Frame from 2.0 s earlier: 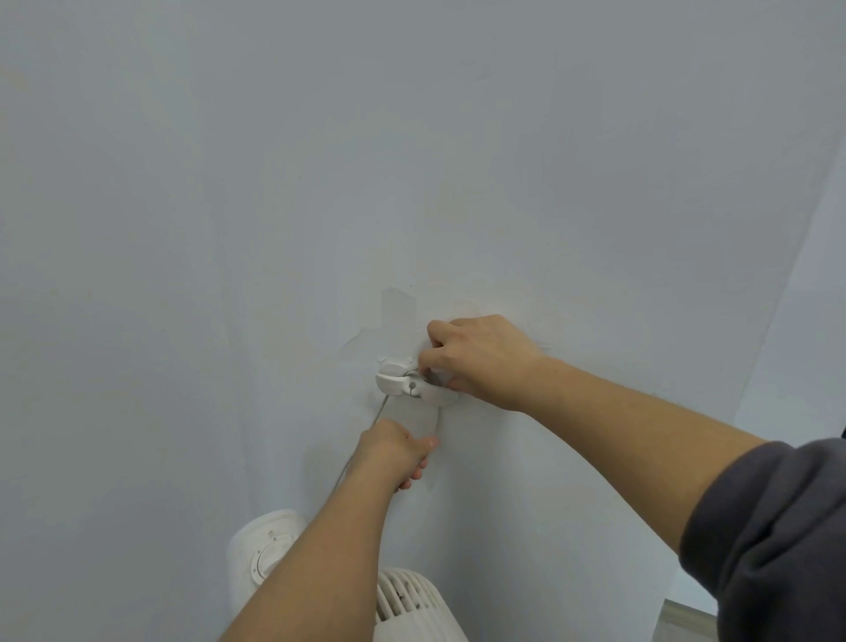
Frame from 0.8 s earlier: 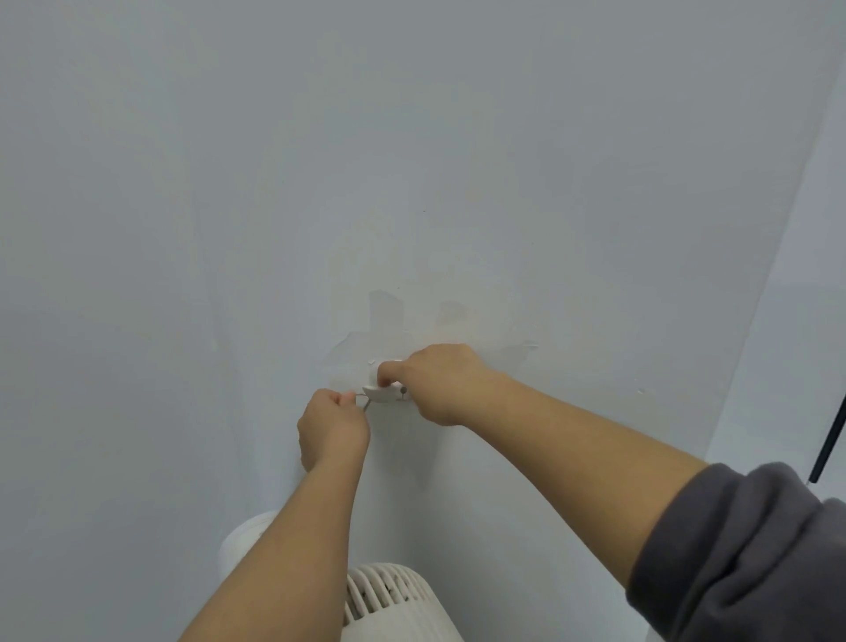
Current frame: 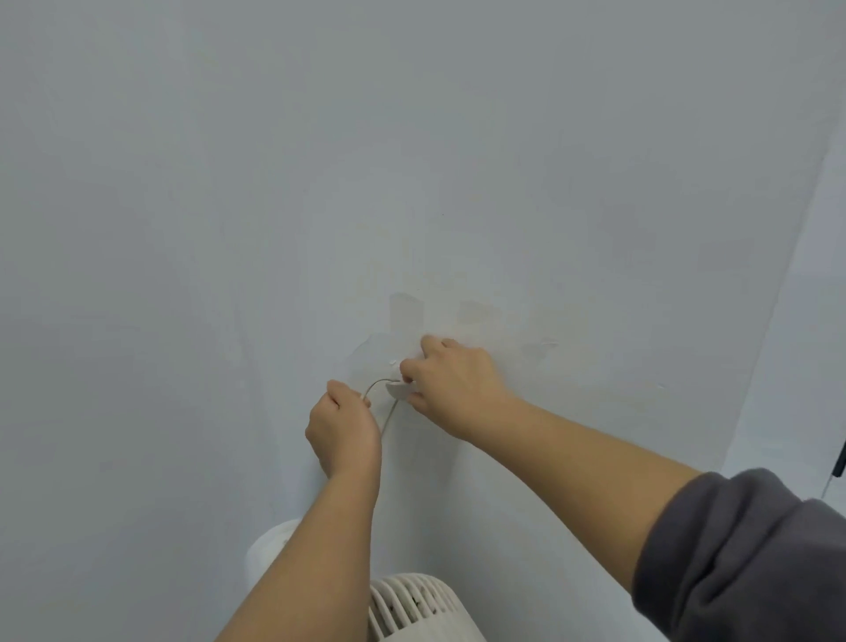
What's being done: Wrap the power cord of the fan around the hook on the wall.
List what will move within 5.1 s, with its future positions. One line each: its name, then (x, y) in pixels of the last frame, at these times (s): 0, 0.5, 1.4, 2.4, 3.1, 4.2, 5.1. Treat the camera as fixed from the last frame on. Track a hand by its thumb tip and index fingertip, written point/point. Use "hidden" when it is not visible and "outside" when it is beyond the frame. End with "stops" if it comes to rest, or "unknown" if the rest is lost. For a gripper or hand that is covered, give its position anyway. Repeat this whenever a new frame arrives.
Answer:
white fan power cord with plug: (381, 380) (387, 375) (422, 369) (425, 369) (426, 372) (379, 385) (416, 372)
left hand: (331, 391)/(369, 400) (329, 402)/(369, 414) (398, 413)/(415, 444) (433, 445)/(440, 457) (396, 446)/(391, 448) (328, 381)/(353, 416) (365, 392)/(375, 435)
right hand: (401, 380)/(410, 372) (400, 358)/(411, 361) (445, 361)/(431, 366) (488, 387)/(474, 388) (446, 360)/(432, 356) (388, 380)/(414, 376) (432, 352)/(420, 364)

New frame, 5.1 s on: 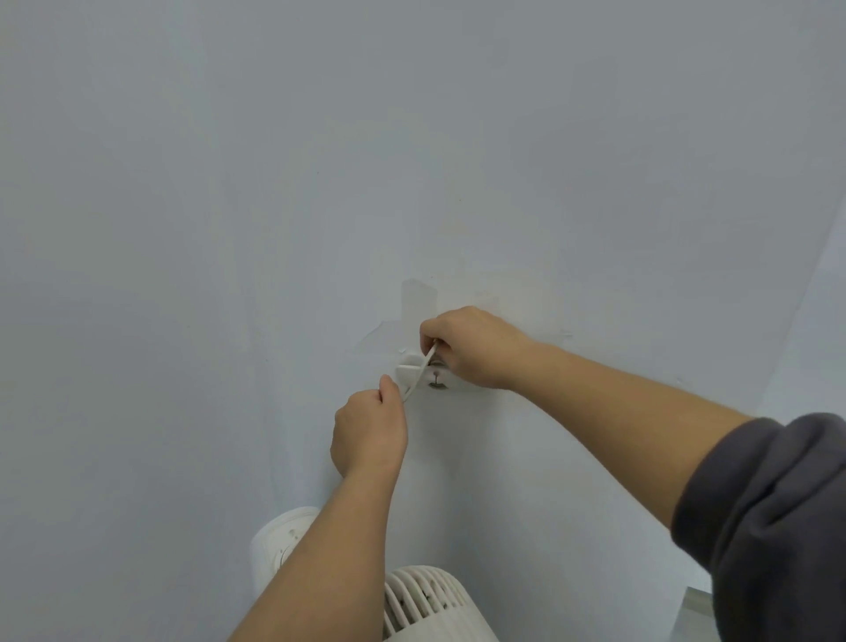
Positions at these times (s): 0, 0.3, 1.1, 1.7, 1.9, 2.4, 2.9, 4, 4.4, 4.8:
white fan power cord with plug: (427, 360) (441, 363) (438, 359) (437, 359) (436, 359) (433, 358) (436, 359) (402, 384) (401, 366) (395, 367)
left hand: (375, 379)/(384, 422) (415, 383)/(418, 428) (450, 427)/(461, 438) (466, 429)/(470, 438) (468, 426)/(464, 442) (469, 423)/(455, 447) (427, 431)/(417, 449) (375, 381)/(379, 398) (377, 363)/(382, 376) (338, 374)/(367, 395)
right hand: (444, 340)/(431, 353) (442, 352)/(450, 360) (478, 357)/(454, 348) (469, 386)/(451, 348) (473, 381)/(448, 343) (467, 384)/(453, 349) (470, 377)/(450, 347) (465, 381)/(435, 361) (437, 369)/(422, 365) (404, 361)/(423, 358)

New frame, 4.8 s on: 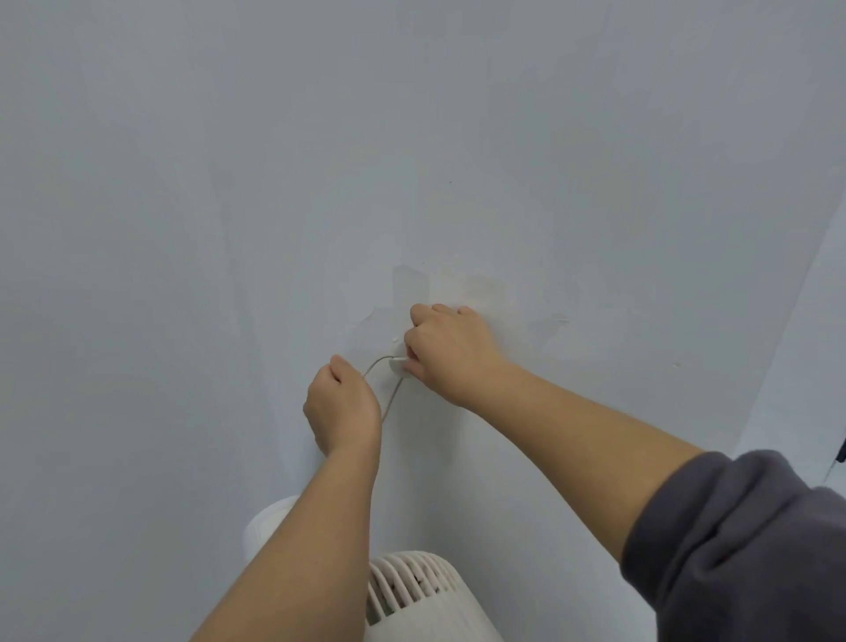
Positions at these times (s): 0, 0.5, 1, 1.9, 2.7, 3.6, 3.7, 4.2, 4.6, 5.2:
white fan power cord with plug: (387, 356) (388, 347) (408, 347) (433, 344) (431, 346) (429, 349) (426, 350) (392, 367) (399, 352) (388, 346)
left hand: (328, 363)/(358, 385) (327, 374)/(349, 401) (356, 368)/(370, 404) (427, 394)/(445, 414) (474, 435)/(484, 448) (401, 423)/(396, 433) (390, 406)/(383, 423) (365, 365)/(372, 379) (363, 334)/(378, 363) (329, 341)/(375, 381)
right hand: (396, 350)/(416, 347) (397, 331)/(412, 340) (430, 328)/(420, 324) (454, 334)/(457, 338) (470, 359)/(452, 339) (439, 347)/(422, 342) (437, 340)/(426, 344) (430, 346)/(434, 351) (422, 343)/(432, 348) (395, 334)/(424, 337)

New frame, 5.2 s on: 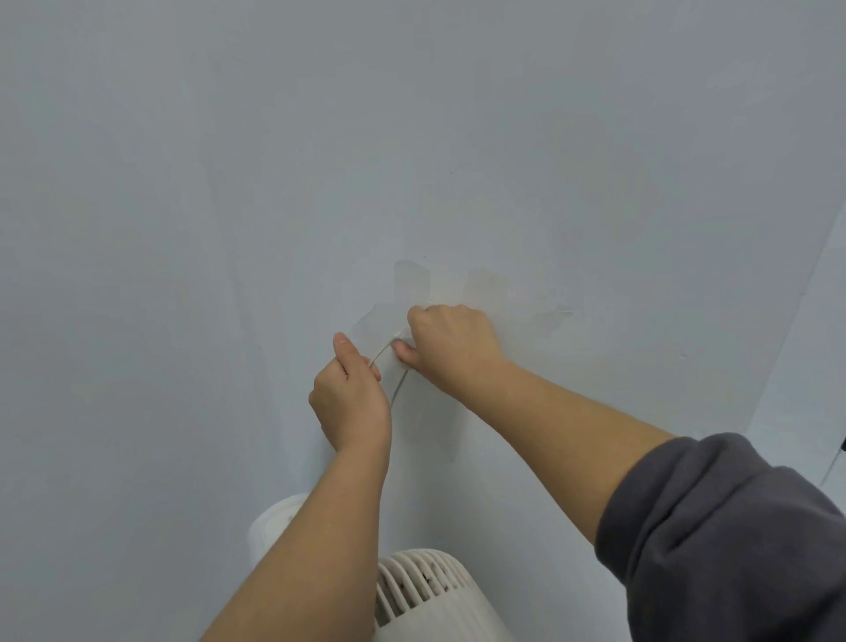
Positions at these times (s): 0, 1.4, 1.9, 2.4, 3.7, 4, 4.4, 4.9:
white fan power cord with plug: (390, 342) (439, 340) (437, 344) (431, 342) (402, 353) (404, 349) (392, 350) (390, 336)
left hand: (330, 337)/(378, 377) (457, 409)/(467, 427) (447, 415)/(452, 433) (433, 429)/(424, 445) (368, 349)/(374, 361) (376, 341)/(380, 353) (340, 341)/(380, 363) (332, 348)/(359, 387)
right hand: (397, 330)/(426, 331) (496, 333)/(475, 331) (486, 339)/(471, 337) (476, 361)/(460, 334) (449, 356)/(426, 336) (444, 353)/(427, 336) (409, 346)/(432, 339) (403, 321)/(436, 341)

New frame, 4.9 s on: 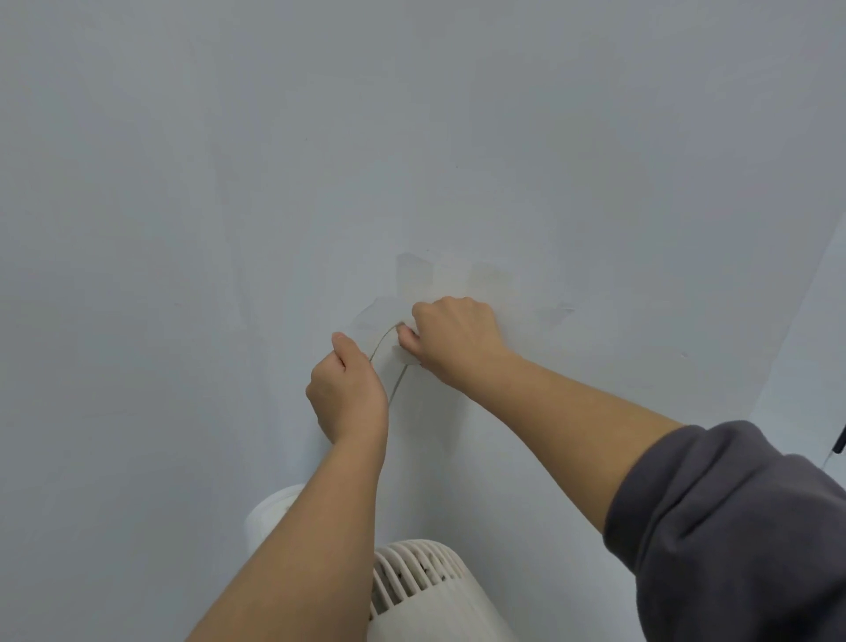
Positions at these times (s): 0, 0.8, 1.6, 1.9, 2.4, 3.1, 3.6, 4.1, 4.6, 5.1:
white fan power cord with plug: (391, 330) (436, 332) (435, 334) (434, 336) (425, 340) (421, 342) (406, 346) (392, 346) (407, 329) (433, 337)
left hand: (334, 340)/(360, 379) (422, 362)/(435, 399) (452, 407)/(451, 418) (425, 413)/(412, 420) (396, 387)/(385, 410) (365, 358)/(367, 372) (374, 335)/(380, 344) (355, 344)/(361, 385) (382, 331)/(370, 384) (433, 356)/(420, 405)
right hand: (405, 314)/(437, 335) (465, 324)/(466, 326) (488, 327)/(465, 330) (448, 339)/(458, 330) (437, 345)/(430, 330) (443, 349)/(430, 336) (443, 351)/(434, 340) (391, 345)/(424, 331) (424, 310)/(430, 311) (470, 325)/(462, 327)

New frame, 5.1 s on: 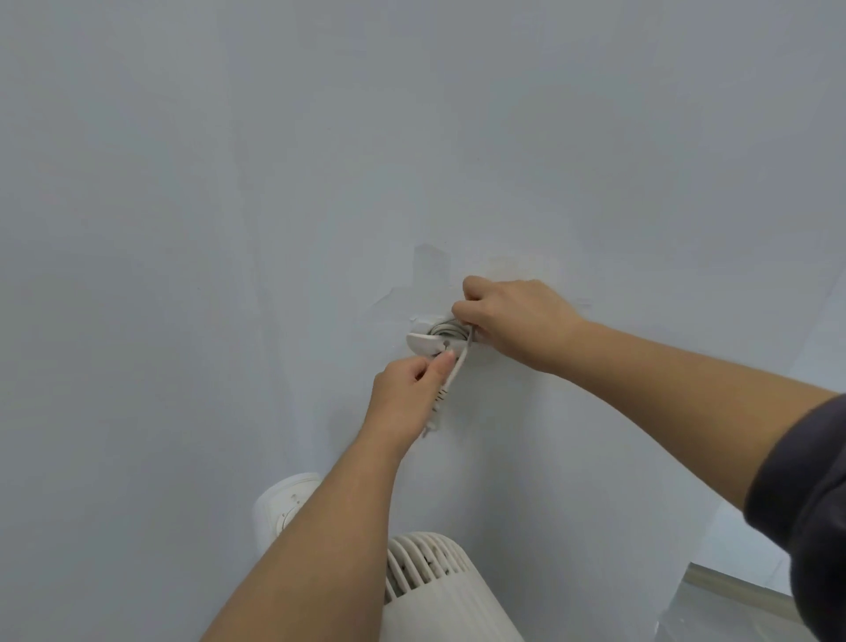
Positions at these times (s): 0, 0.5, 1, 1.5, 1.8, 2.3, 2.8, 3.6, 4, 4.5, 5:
white fan power cord with plug: (449, 328) (458, 327) (455, 327) (450, 328) (449, 328) (447, 329) (447, 373) (440, 358) (443, 358) (432, 333) (435, 330)
left hand: (449, 347)/(435, 394) (473, 387)/(476, 420) (480, 416)/(475, 435) (486, 422)/(473, 428) (483, 424)/(474, 411) (474, 425)/(465, 426) (416, 404)/(412, 388) (406, 361)/(395, 333) (394, 360)/(398, 334) (390, 361)/(400, 326) (395, 363)/(400, 321)
right hand: (487, 317)/(478, 319) (519, 324)/(496, 328) (516, 359)/(503, 350) (496, 346)/(481, 328) (498, 350)/(482, 328) (493, 346)/(480, 328) (466, 342)/(430, 321) (475, 348)/(431, 329) (477, 348)/(430, 327) (478, 348)/(447, 319) (473, 345)/(454, 326)

